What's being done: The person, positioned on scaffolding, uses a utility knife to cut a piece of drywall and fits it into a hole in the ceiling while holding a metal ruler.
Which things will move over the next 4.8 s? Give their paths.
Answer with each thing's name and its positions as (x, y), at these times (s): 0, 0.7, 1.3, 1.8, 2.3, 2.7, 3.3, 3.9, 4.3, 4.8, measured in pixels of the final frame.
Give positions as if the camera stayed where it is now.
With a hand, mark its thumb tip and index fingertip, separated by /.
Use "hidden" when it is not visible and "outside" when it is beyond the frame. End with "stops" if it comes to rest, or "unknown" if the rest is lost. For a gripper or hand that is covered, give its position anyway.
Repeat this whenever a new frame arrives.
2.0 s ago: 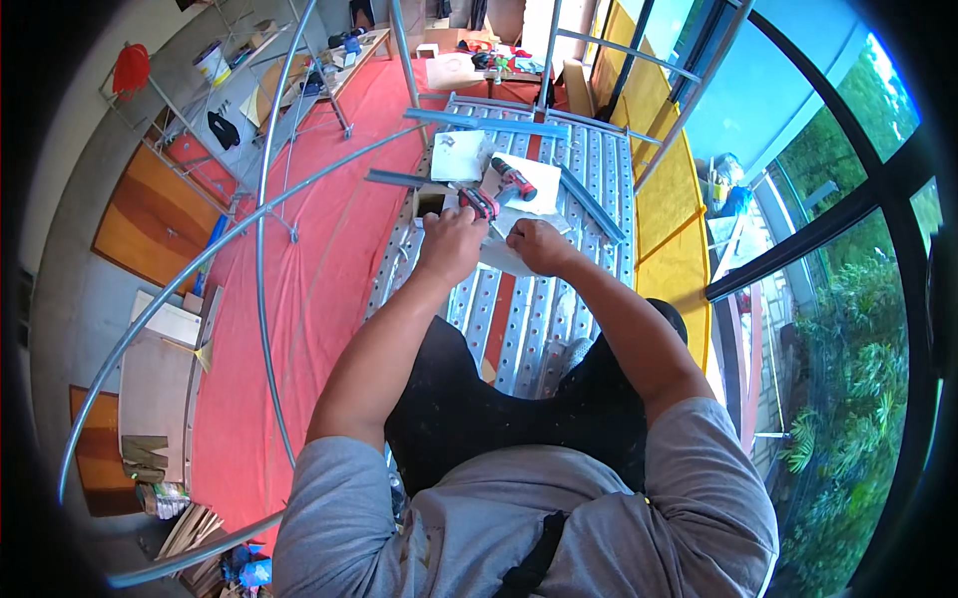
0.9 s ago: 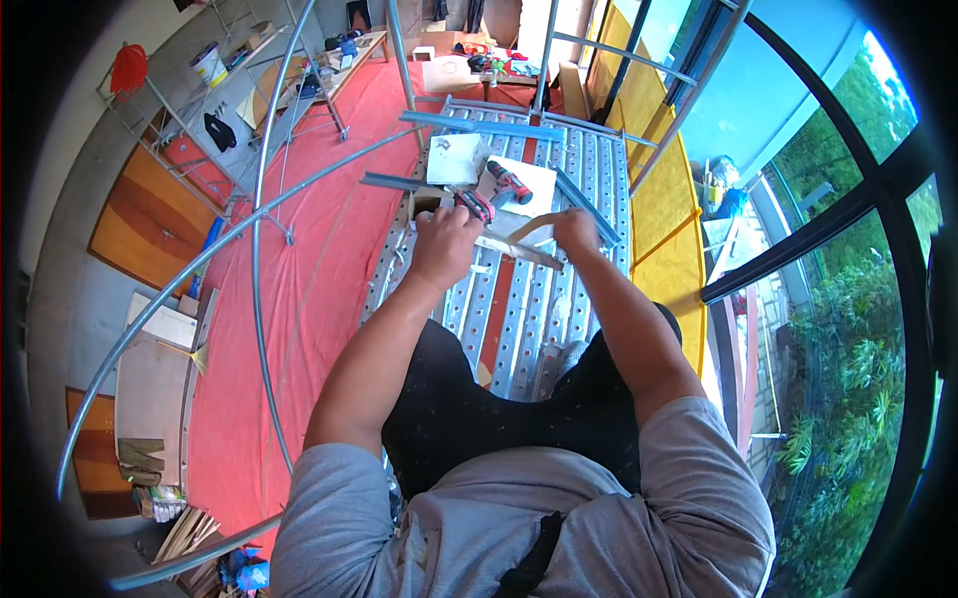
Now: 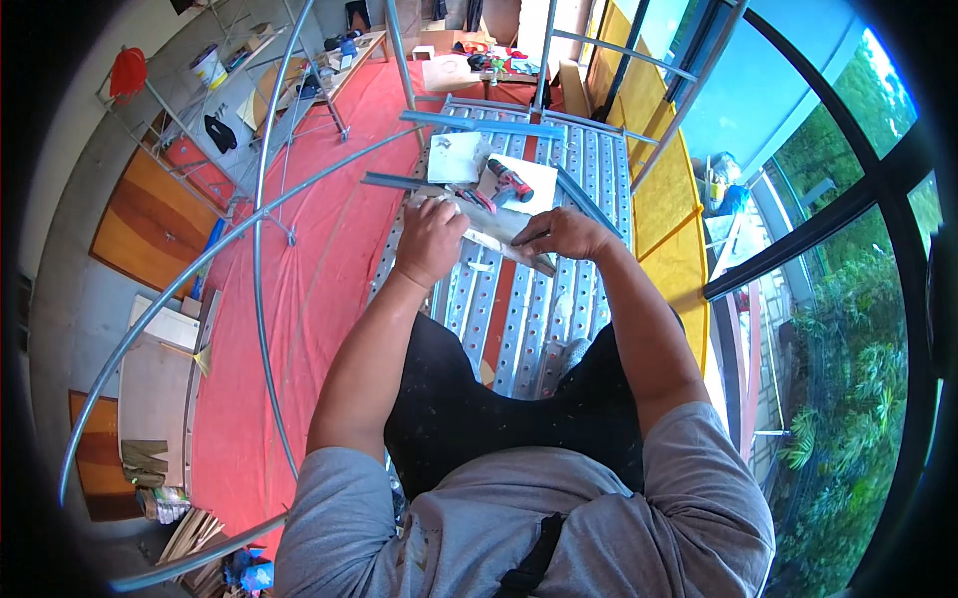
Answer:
large white drywall panel: (485, 227) (484, 238) (487, 230) (485, 185) (516, 147) (534, 151) (398, 221) (363, 218) (485, 20) outside
ragged drywall offcut: (530, 235) (514, 235) (539, 214) (526, 233) stops
left hand: (454, 227)/(458, 223) (458, 230)/(461, 226) (464, 224)/(461, 218) (445, 205)/(424, 201) (435, 163)/(431, 174) (483, 153)/(475, 151) (386, 212)/(367, 211) (321, 238)/(312, 228) (442, 13)/(440, 5) outside
right hand: (527, 250)/(516, 239) (516, 226)/(522, 227) (558, 198)/(559, 205) (658, 199)/(659, 206) (580, 130)/(574, 145) (587, 127)/(581, 147) (701, 274)/(708, 297) (762, 246)/(771, 260) (721, 146)/(727, 161) outside

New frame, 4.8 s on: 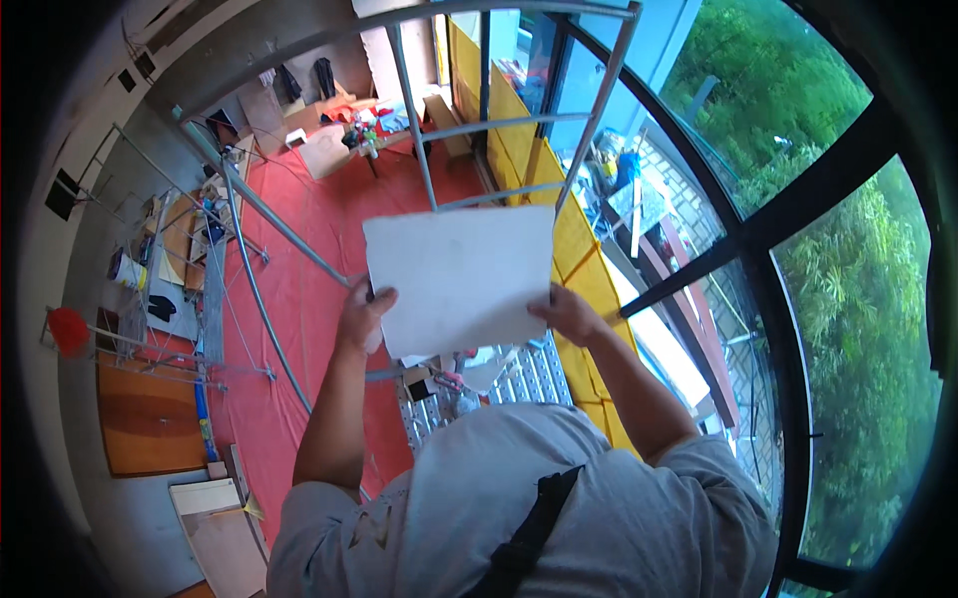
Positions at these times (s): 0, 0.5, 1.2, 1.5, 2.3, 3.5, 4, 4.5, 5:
large white drywall panel: (460, 280) (442, 207) hidden hidden hidden hidden hidden hidden hidden
left hand: (394, 286)/(393, 269) (389, 253)/(374, 238) unknown
right hand: (531, 304)/(531, 294) (518, 235)/(512, 223) outside unknown

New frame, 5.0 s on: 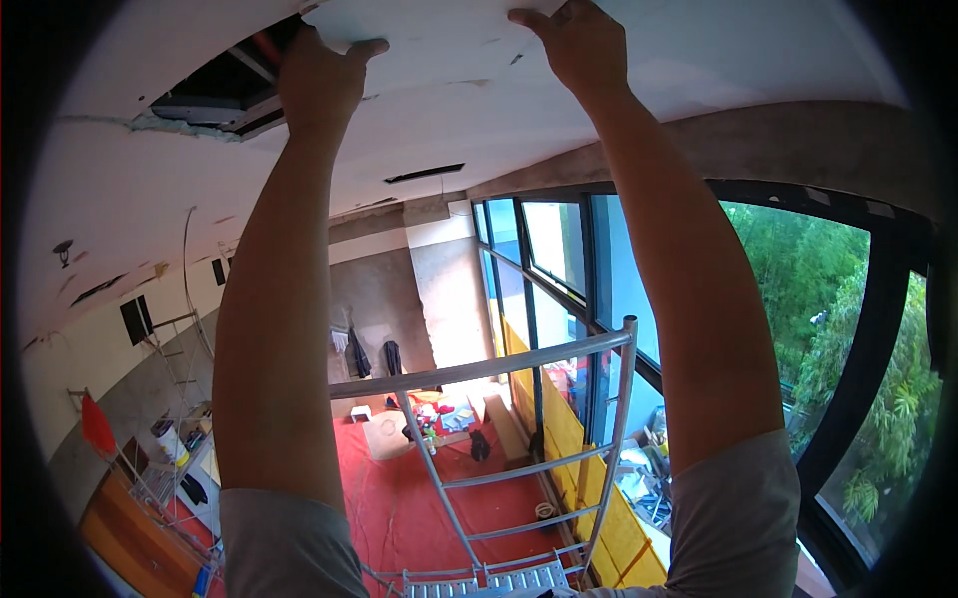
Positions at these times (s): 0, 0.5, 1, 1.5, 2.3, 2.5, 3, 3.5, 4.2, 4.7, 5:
large white drywall panel: (430, 33) (425, 47) (431, 57) (421, 41) (427, 40) (429, 38) (426, 44) (424, 38) (426, 36) (435, 54) (427, 123)
left hand: (383, 40)/(332, 33) (384, 44)/(331, 51) (371, 46)/(322, 34) (375, 44)/(315, 44) (380, 40)/(320, 43) (384, 37)/(319, 42) (375, 43)/(322, 47) (373, 44)/(319, 43) (377, 40)/(318, 42) (377, 56)/(319, 52) (364, 123)/(318, 113)
right hand: (512, 13)/(554, 13) (519, 18)/(562, 17) (517, 12)/(556, 1) (514, 15)/(549, 14) (529, 3)/(554, 6) (528, 6)/(558, 4) (529, 10)/(562, 8) (527, 19)/(554, 8) outside/(555, 32) outside/(551, 23) (538, 11)/(521, 39)

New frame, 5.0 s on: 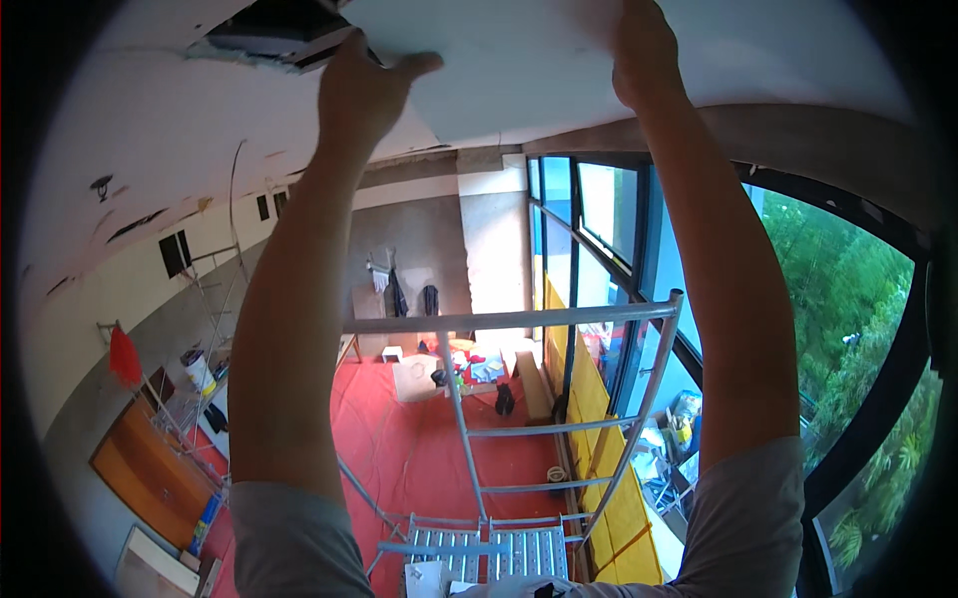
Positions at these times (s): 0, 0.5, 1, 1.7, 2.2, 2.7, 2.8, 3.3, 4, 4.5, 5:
large white drywall panel: (501, 63) (434, 293) (398, 537) outside outside outside outside outside outside stops
left hand: (436, 57)/(386, 45) (383, 314)/(352, 294) (328, 507)/(338, 500) outside outside outside outside outside unknown
right hand: outside (520, 151)/(538, 173) (452, 422)/(469, 427) (442, 571)/(454, 579) outside outside outside outside outside outside outside

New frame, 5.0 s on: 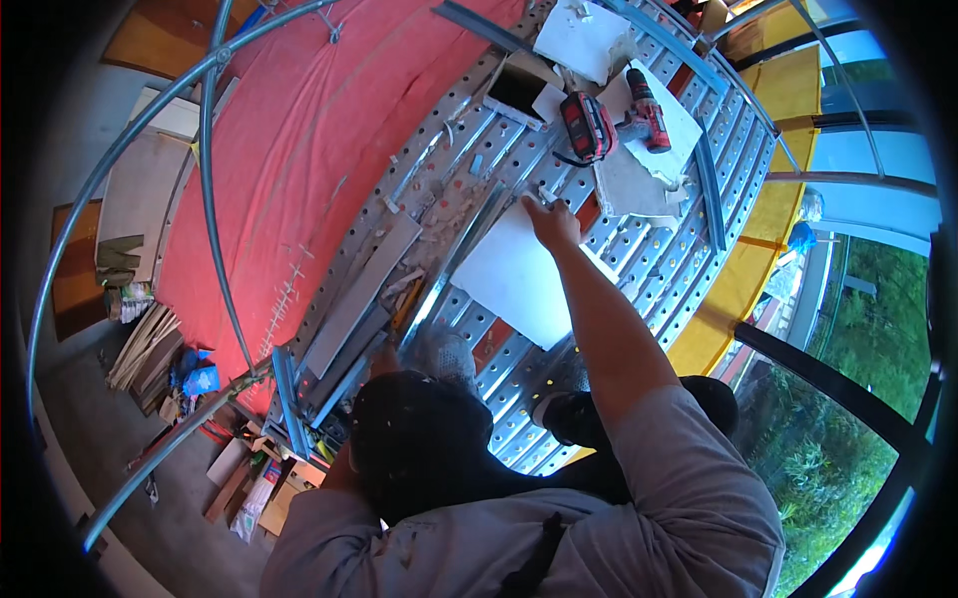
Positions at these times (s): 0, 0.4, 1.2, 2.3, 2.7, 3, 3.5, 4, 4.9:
long metal straightedge: (449, 266) (419, 278) (442, 278) (428, 287) (449, 283) stops
yellow utility knife: (407, 302) (407, 302) (407, 302) (407, 302) (414, 291) (406, 278) (415, 258) (425, 251) (486, 209)
left hand: (403, 359)/(393, 344) (397, 365)/(385, 346) (424, 362)/(406, 340) (422, 354)/(409, 339) (415, 305)/(409, 298) (413, 290)/(400, 273) (421, 268)/(425, 281) (430, 266)/(435, 268) (485, 213)/(478, 210)
right hand: (523, 196)/(551, 204) (497, 199)/(528, 202) (486, 236)/(509, 200) (478, 258)/(506, 213) (477, 259)/(504, 212) (482, 261)/(507, 212) (475, 261)/(506, 213) (475, 260)/(506, 211) (481, 249)/(503, 209)

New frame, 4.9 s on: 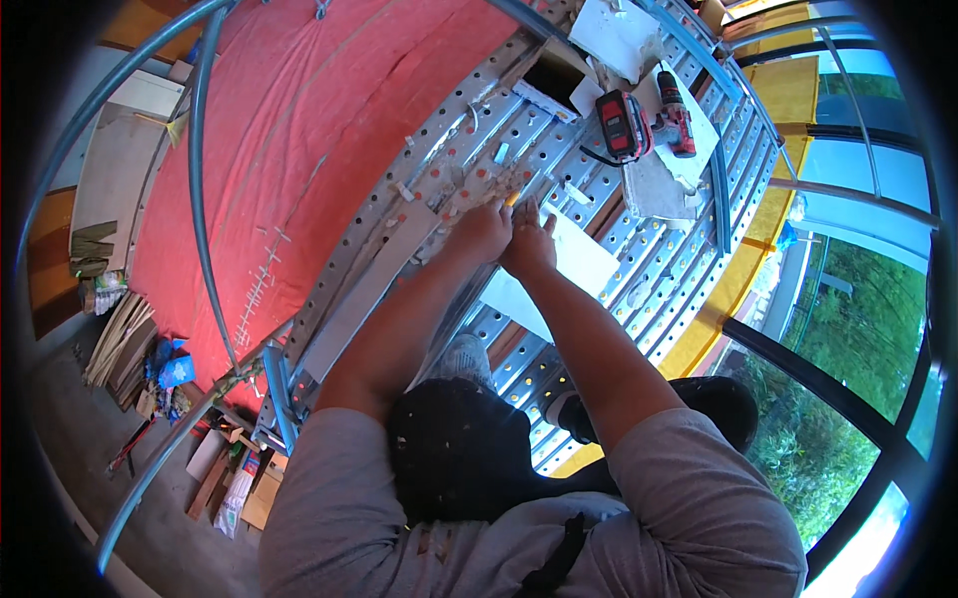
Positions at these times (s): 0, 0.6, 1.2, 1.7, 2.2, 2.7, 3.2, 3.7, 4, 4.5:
yellow utility knife: (510, 200) (458, 276) (479, 223) (498, 221) (438, 304) (515, 192) (454, 279) (438, 285) (514, 198) (458, 273)
left hand: (509, 205)/(497, 200) (458, 285)/(448, 283) (471, 236)/(460, 234) (495, 225)/(484, 224) (430, 312)/(423, 303) (506, 195)/(495, 194) (454, 288)/(445, 283) (437, 294)/(431, 283) (505, 204)/(494, 198) (456, 278)/(447, 276)

